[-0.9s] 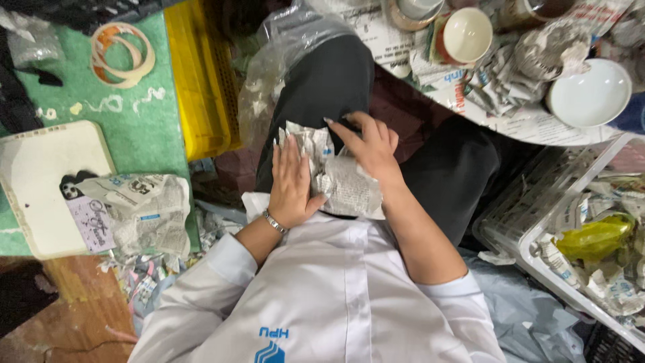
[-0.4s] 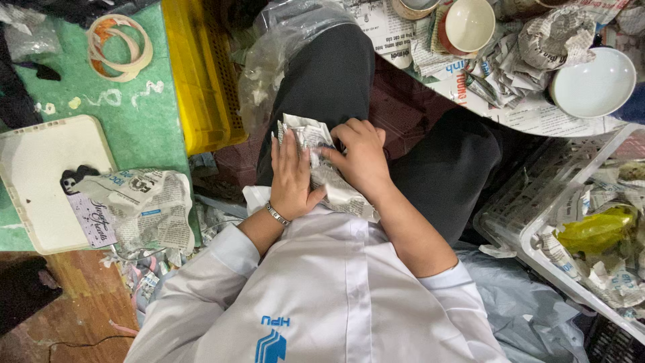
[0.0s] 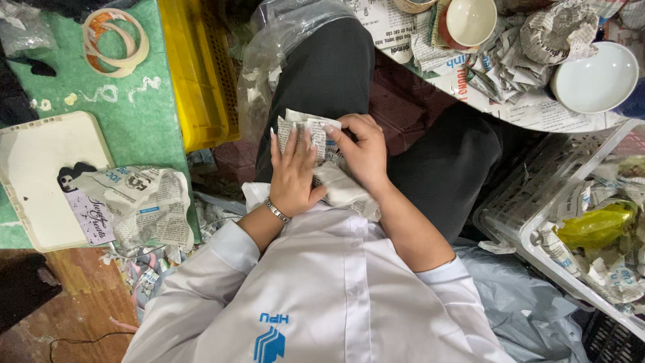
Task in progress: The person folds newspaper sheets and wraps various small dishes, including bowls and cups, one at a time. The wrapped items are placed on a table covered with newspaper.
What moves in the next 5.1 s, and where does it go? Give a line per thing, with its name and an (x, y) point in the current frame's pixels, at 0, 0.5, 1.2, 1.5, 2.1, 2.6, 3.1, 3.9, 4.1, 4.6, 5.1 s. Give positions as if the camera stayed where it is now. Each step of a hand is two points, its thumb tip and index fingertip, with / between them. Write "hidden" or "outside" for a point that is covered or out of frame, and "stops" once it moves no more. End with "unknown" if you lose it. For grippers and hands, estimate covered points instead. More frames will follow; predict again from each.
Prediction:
newspaper sheet: (324, 161) (339, 157) (333, 159) (336, 160) (336, 161) (335, 162) (336, 161) (335, 161) stops
left hand: (333, 183)/(317, 141) (342, 175)/(332, 137) (338, 175)/(332, 140) (339, 176)/(342, 149) (339, 176)/(344, 150) (338, 179)/(340, 150) (338, 178)/(339, 149) unknown
right hand: (330, 130)/(334, 128) (407, 170)/(393, 137) (367, 165)/(361, 156) (369, 165)/(372, 143) (408, 157)/(389, 141) (357, 163)/(378, 123) (369, 162)/(379, 125) (367, 163)/(375, 136) (384, 160)/(383, 148) (387, 156)/(378, 160) (385, 171)/(371, 139)

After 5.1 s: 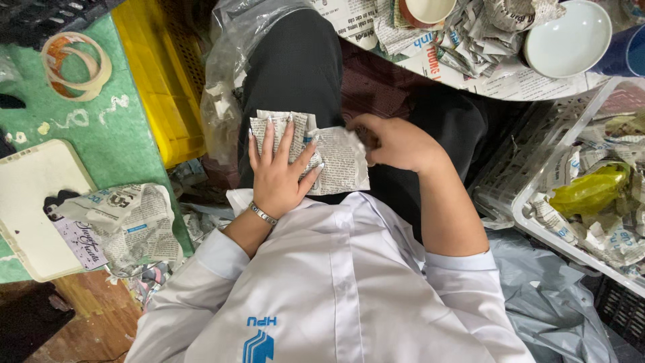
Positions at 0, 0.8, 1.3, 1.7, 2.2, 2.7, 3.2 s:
newspaper sheet: (312, 154) (316, 151) (322, 151) (306, 152) (293, 145) (284, 139) (288, 138)
left hand: (319, 169)/(315, 143) (327, 183)/(325, 150) (326, 182)/(320, 141) (330, 175)/(318, 134) (306, 162)/(293, 125) (236, 144)/(230, 113) (297, 154)/(291, 113)
right hand: (368, 159)/(351, 128) (368, 137)/(367, 108) (368, 161)/(362, 158) (344, 196)/(333, 180) (297, 187)/(284, 151) (273, 180)/(262, 139) (301, 186)/(287, 165)

